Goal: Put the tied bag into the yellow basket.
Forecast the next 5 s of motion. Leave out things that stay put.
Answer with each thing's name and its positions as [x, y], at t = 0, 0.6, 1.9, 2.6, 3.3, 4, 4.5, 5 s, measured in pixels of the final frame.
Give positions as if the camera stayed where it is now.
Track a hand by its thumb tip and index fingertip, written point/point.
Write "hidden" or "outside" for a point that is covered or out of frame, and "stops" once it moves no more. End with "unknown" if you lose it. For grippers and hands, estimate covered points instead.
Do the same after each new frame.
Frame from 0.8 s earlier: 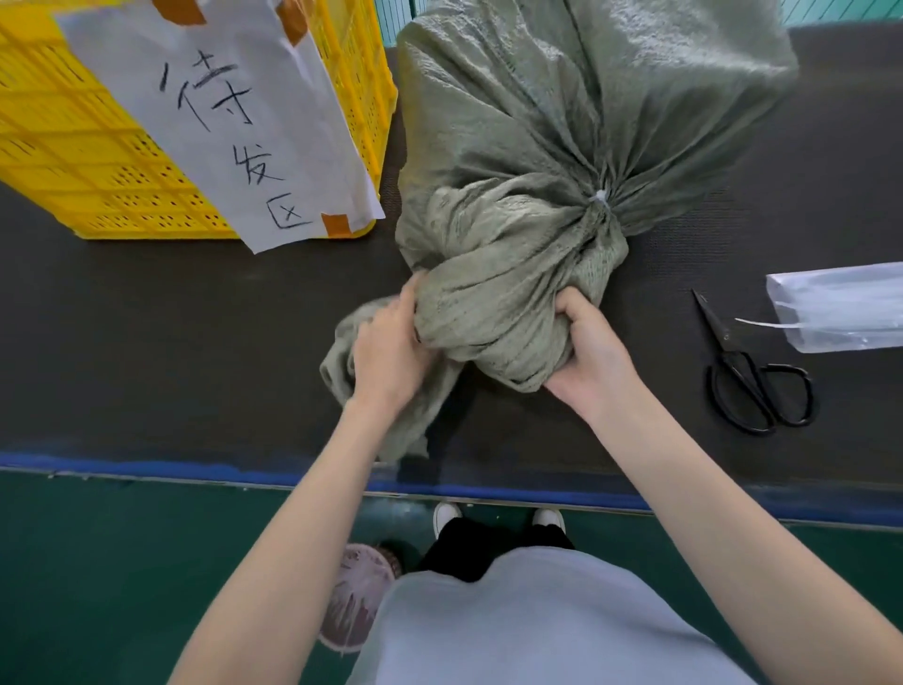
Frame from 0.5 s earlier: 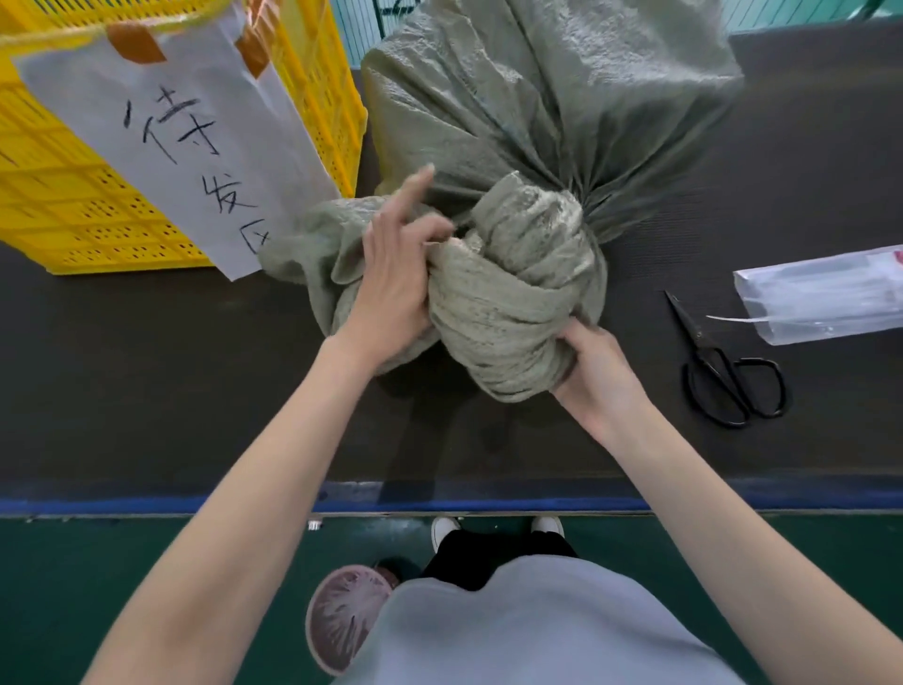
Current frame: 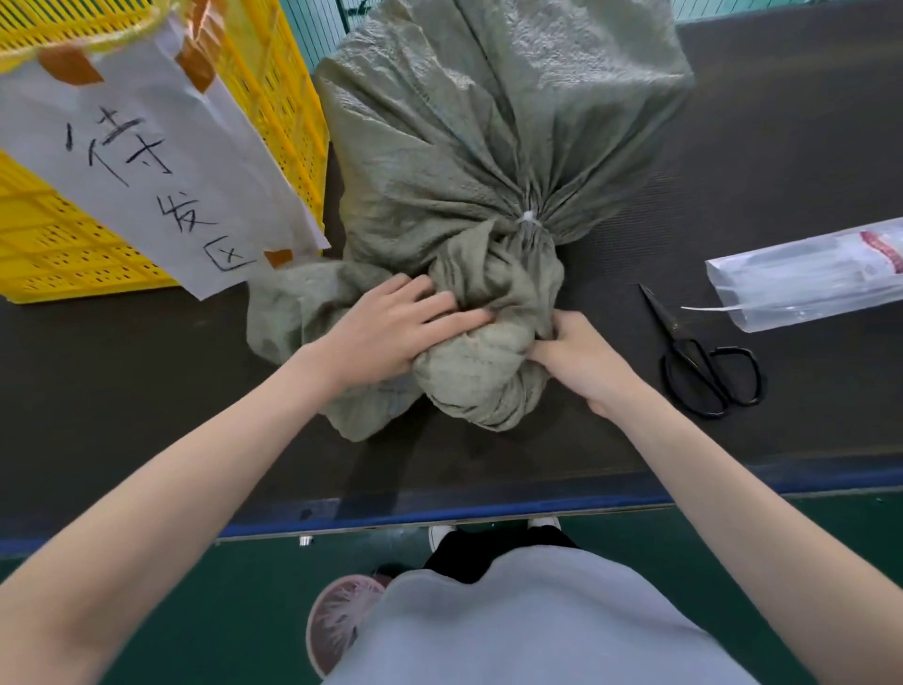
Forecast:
tied grey-green woven bag: [487, 191] [482, 174] [461, 212] [478, 232] [459, 235] [531, 3] hidden hidden
left hand: [436, 318]/[487, 302] [399, 290]/[417, 267] outside [373, 206]/[355, 179] [337, 199]/[330, 219] outside unknown
right hand: [497, 340]/[498, 328] [574, 248]/[559, 195] outside [590, 49]/outside [582, 138]/[612, 128] outside unknown

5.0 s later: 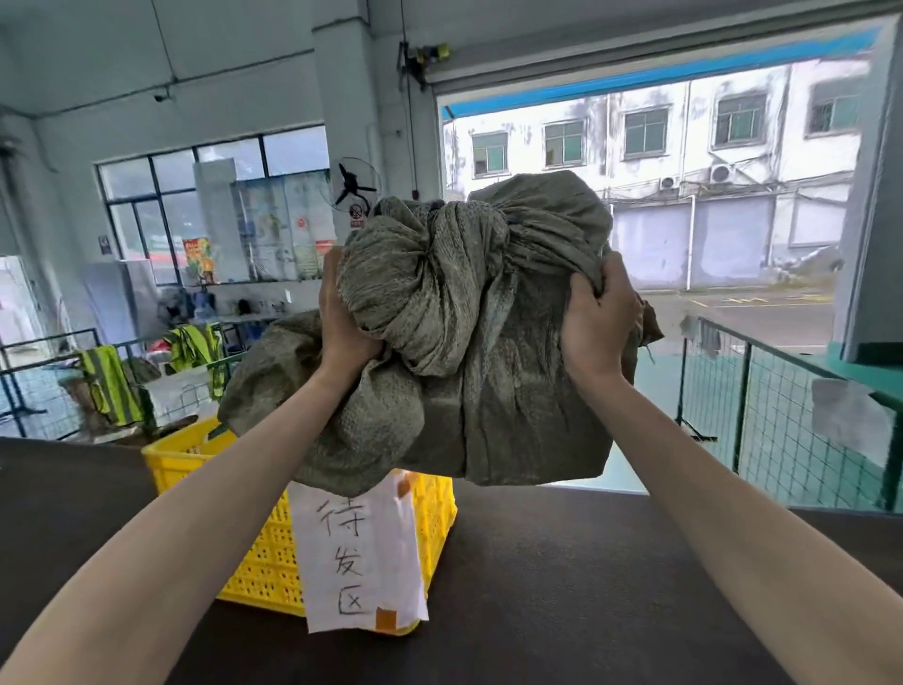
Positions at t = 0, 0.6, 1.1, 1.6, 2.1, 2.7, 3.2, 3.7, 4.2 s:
tied grey-green woven bag: [466, 339] [265, 329] [259, 362] [293, 410] [319, 449] [294, 444] [304, 441] [302, 442] [293, 438]
left hand: [411, 296]/[348, 264] [213, 292]/[174, 262] [228, 320]/[189, 281] [249, 365]/[249, 331] [255, 458]/[256, 439] [233, 465]/[224, 442] [227, 423]/[232, 422] [220, 454]/[231, 446] [209, 411]/[209, 417]
right hand: [577, 278]/[588, 291] [352, 272]/[345, 281] [339, 312]/[334, 320] [359, 369]/[357, 374] [359, 460]/[375, 463] [353, 465]/[358, 469] stops

